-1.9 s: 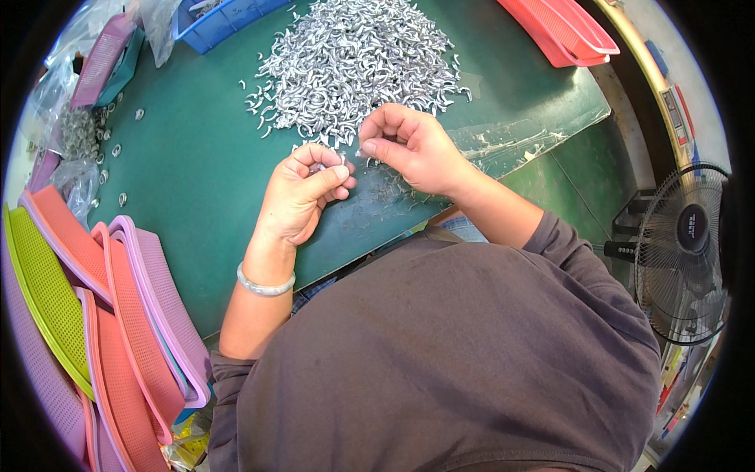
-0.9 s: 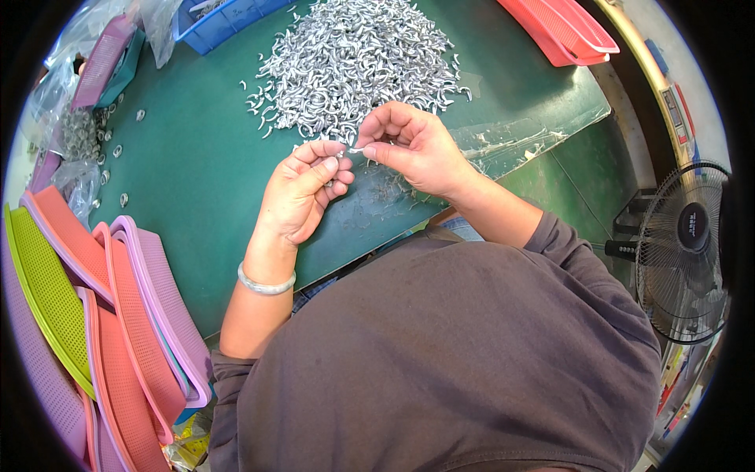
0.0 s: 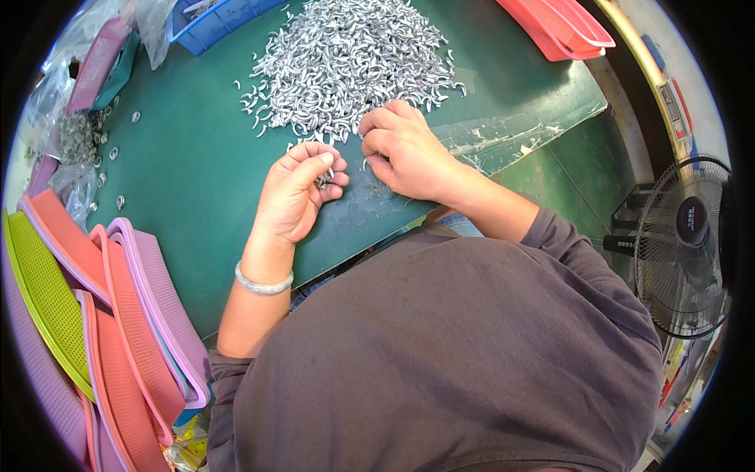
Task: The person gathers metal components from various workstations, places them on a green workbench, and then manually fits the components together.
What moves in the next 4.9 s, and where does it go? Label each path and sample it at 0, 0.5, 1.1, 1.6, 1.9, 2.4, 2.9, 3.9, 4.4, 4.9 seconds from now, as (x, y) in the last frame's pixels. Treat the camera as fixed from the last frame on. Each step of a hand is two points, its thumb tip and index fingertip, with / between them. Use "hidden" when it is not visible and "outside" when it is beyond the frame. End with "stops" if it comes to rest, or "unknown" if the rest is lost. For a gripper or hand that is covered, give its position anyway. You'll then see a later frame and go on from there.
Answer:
curved metal piece: hidden hidden (359, 147) (359, 147) (356, 152) (343, 155) hidden hidden hidden hidden
curved metal piece: hidden hidden hidden hidden hidden (381, 148) (377, 151) (342, 161) hidden hidden
left hand: (328, 156)/(334, 150) (338, 160)/(341, 158) (345, 161)/(348, 162) (321, 160)/(327, 157) (319, 159)/(326, 151) (339, 158)/(341, 159) (333, 160)/(335, 160) (334, 154)/(338, 157) (333, 158)/(345, 152) (340, 159)/(350, 158)
right hand: (375, 158)/(371, 150) (373, 162)/(369, 155) (376, 149)/(365, 138) (379, 158)/(376, 142) (366, 153)/(368, 146) (389, 140)/(381, 132) (389, 145)/(385, 141) (395, 156)/(392, 153) (400, 157)/(396, 153) (400, 161)/(396, 155)

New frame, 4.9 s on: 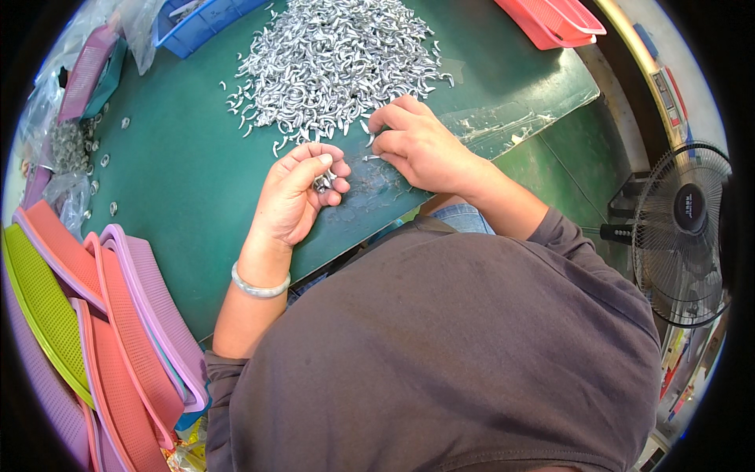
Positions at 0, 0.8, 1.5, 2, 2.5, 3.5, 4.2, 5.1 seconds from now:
handful of curved metal pieces: (323, 182) (333, 192) (317, 178) (326, 180) (324, 180) (309, 169) (273, 166) (219, 200)
clear plastic bag: (140, 29) (140, 29) (140, 29) (140, 29) (140, 29) (140, 29) (140, 29) (156, 22)
curved metal piece: (370, 157) (352, 165) (322, 156) hidden hidden hidden hidden hidden
curved metal piece: hidden hidden (370, 139) (345, 152) (336, 161) hidden hidden hidden
left hand: (326, 156)/(336, 154) (343, 166)/(348, 166) (316, 162)/(319, 152) (329, 150)/(337, 150) (325, 151)/(332, 154) (303, 143)/(309, 154) (270, 140)/(278, 132) (209, 182)/(212, 171)
right hand: (388, 155)/(384, 149) (367, 160)/(364, 153) (383, 129)/(380, 125) (364, 146)/(360, 143) (383, 138)/(373, 133) (377, 80)/(370, 67) outside (162, 83)/(161, 74)

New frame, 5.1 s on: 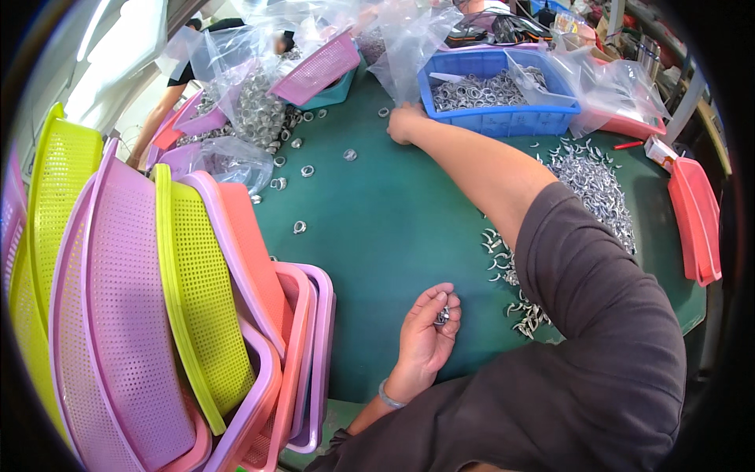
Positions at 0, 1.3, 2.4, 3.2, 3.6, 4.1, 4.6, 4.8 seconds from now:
handful of curved metal pieces: (441, 316) (397, 348) hidden (416, 307) (412, 292) stops
clear plastic bag: (403, 65) (428, 270) (416, 290) (422, 295) (419, 275) (424, 267) stops
left hand: (439, 296)/(446, 287) (394, 340)/(413, 337) (426, 265)/(393, 208) (423, 311)/(414, 297) (406, 291)/(394, 274) (451, 317)/(458, 301) (489, 321)/(497, 305) (495, 316)/(507, 301)
right hand: (396, 137)/(395, 125) (501, 202)/(499, 196) (497, 290)/(499, 257) (457, 236)/(444, 201) (501, 231)/(471, 210) (549, 316)/(540, 303) (565, 334)/(558, 327) (567, 336)/(561, 329)

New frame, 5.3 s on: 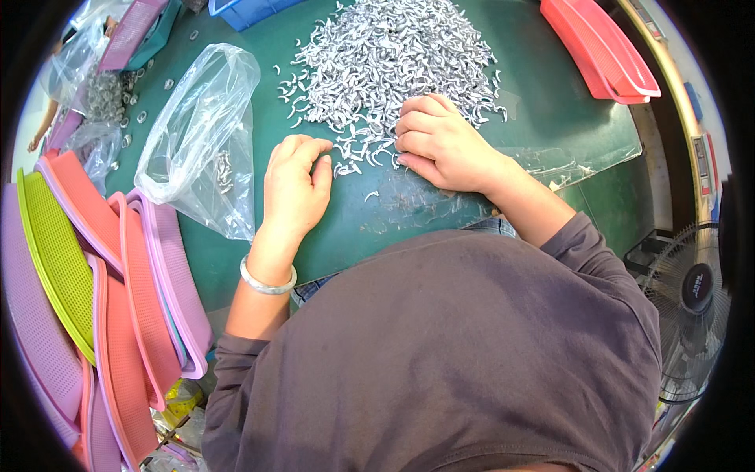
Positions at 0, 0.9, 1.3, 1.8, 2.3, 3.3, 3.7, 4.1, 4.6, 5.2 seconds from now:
curved metal piece: (335, 145) (304, 151) (304, 153) (305, 147) (303, 146) (309, 148) (315, 177) (319, 193) (335, 201) (345, 209)
curved metal piece: hidden hidden hidden hidden hidden hidden hidden (337, 174) (348, 186) (350, 217)
left hand: (321, 158)/(329, 146) (300, 144)/(305, 143) (299, 148)/(306, 140) (298, 149)/(307, 133) (300, 150)/(307, 130) (309, 153)/(314, 138) (315, 181)/(323, 167) (318, 196)/(322, 182) (327, 203)/(335, 195) (342, 214)/(346, 201)
right hand: (407, 160)/(405, 147) (360, 120)/(352, 119) (361, 120)/(355, 120) (348, 125)/(342, 122) (347, 126)/(343, 123) (344, 148)/(341, 142) (354, 136)/(340, 134) (351, 169)/(325, 147) (364, 186)/(337, 157) (358, 203)/(329, 181)

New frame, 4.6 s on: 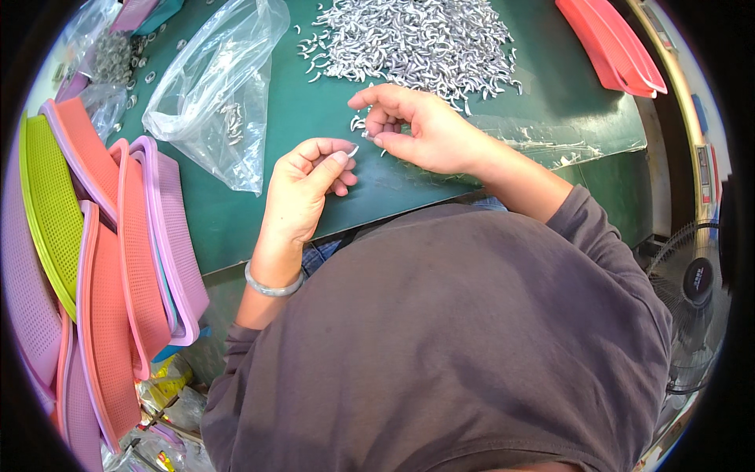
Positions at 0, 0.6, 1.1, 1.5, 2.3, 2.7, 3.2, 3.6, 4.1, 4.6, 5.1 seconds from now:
curved metal piece: (353, 151) (361, 162) (326, 169) (274, 201) (275, 197) stops
curved metal piece: (368, 136) (366, 170) (333, 174) (289, 201) (285, 187) (283, 178) stops
curved metal piece: hidden hidden hidden hidden hidden hidden hidden (448, 82) (454, 97) (398, 133) (306, 168)
left hand: (344, 154)/(352, 148) (357, 169)/(361, 156) (325, 175)/(327, 164) (271, 206)/(268, 193) (286, 191)/(283, 175) (390, 140)/(395, 133) (388, 138)/(398, 127) (383, 141)/(391, 132) (420, 129)/(414, 122) (348, 153)/(347, 158) (283, 190)/(279, 191)
right hand: (383, 139)/(358, 108) (375, 157)/(349, 131) (419, 121)/(407, 110) (406, 149)/(400, 141) (411, 142)/(407, 136) (405, 145)/(391, 115) (444, 90)/(433, 79) (453, 82)/(453, 75) (453, 92)/(444, 92) (399, 130)/(391, 127) (309, 161)/(304, 154)

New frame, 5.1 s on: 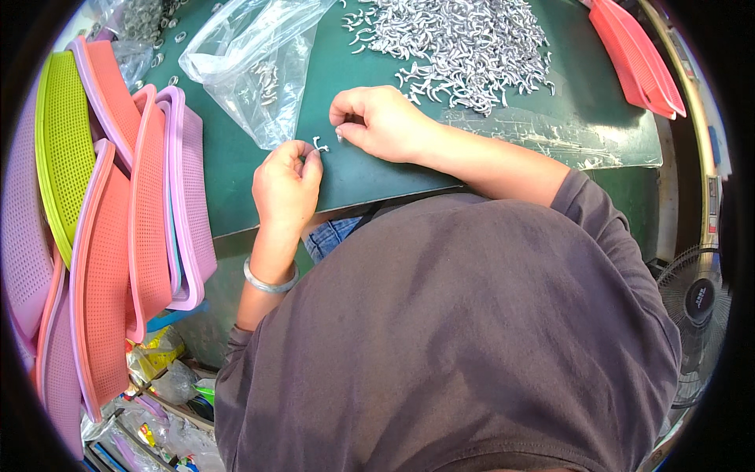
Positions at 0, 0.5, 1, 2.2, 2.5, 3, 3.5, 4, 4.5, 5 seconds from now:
curved metal piece: (340, 136) (343, 142) (333, 151) (392, 123) (398, 123) (395, 123) (415, 122) (403, 133) (393, 137) hidden
left hand: (312, 156)/(308, 156) (304, 171)/(299, 166) (311, 170)/(306, 160) (388, 121)/(393, 102) (389, 122)/(395, 103) (385, 123)/(392, 102) (403, 115)/(410, 106) (397, 119)/(404, 115) (390, 119)/(399, 115) (395, 115)/(402, 109)
right hand: (344, 129)/(340, 122) (362, 147)/(354, 134) (348, 152)/(344, 144) (442, 102)/(439, 95) (430, 103)/(429, 96) (430, 102)/(431, 98) (439, 102)/(442, 97) (434, 89)/(431, 83) (423, 97)/(422, 93) (424, 93)/(420, 89)

